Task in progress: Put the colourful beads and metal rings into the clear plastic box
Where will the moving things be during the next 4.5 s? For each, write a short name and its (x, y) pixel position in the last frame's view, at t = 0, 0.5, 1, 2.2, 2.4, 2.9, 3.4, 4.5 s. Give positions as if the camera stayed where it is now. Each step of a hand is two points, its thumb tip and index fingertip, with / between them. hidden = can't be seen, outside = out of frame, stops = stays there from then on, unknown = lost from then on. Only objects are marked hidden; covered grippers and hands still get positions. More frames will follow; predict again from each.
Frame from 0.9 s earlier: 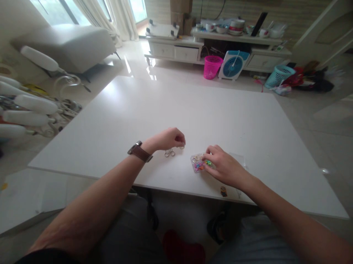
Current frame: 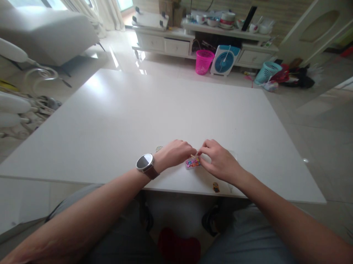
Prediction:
left hand: (189, 155)/(189, 159) (182, 144)/(185, 147) (179, 141)/(181, 145) (158, 149)/(159, 150) (159, 150)/(159, 152) (162, 152)/(163, 151) (158, 151)/(161, 151) (162, 147)/(164, 148)
right hand: (200, 157)/(198, 159) (193, 163)/(190, 160) (193, 163)/(190, 160) (195, 165)/(192, 164) (195, 165)/(193, 165) (195, 165)/(192, 165) (195, 166)/(192, 165) (197, 167)/(192, 167)

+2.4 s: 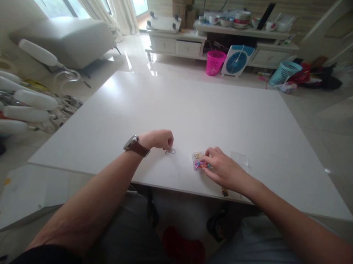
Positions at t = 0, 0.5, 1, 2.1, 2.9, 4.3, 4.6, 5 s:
left hand: (168, 149)/(168, 151) (170, 152)/(171, 151) (167, 150)/(170, 150) (171, 147)/(173, 148) (174, 152)/(176, 150) (166, 157)/(170, 156) (168, 160)/(169, 158) (164, 157)/(166, 154)

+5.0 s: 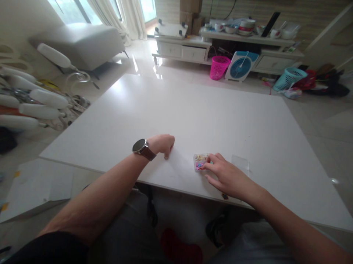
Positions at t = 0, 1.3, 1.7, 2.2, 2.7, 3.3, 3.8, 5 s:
clear plastic lid: (240, 164) (240, 164) (240, 164) (236, 161) (232, 160) (235, 161) (222, 162) (205, 163)
left hand: (166, 158)/(168, 154) (167, 155)/(168, 152) (192, 152)/(193, 153) (195, 152)/(200, 154) (199, 162)/(202, 150) (199, 172)/(203, 157) (222, 172)/(212, 154) (200, 172)/(202, 160)
right hand: (208, 174)/(202, 172) (208, 175)/(202, 173) (212, 170)/(206, 168) (214, 164)/(211, 163) (228, 161)/(224, 151) (232, 169)/(228, 153) (216, 172)/(220, 155) (204, 174)/(203, 155)

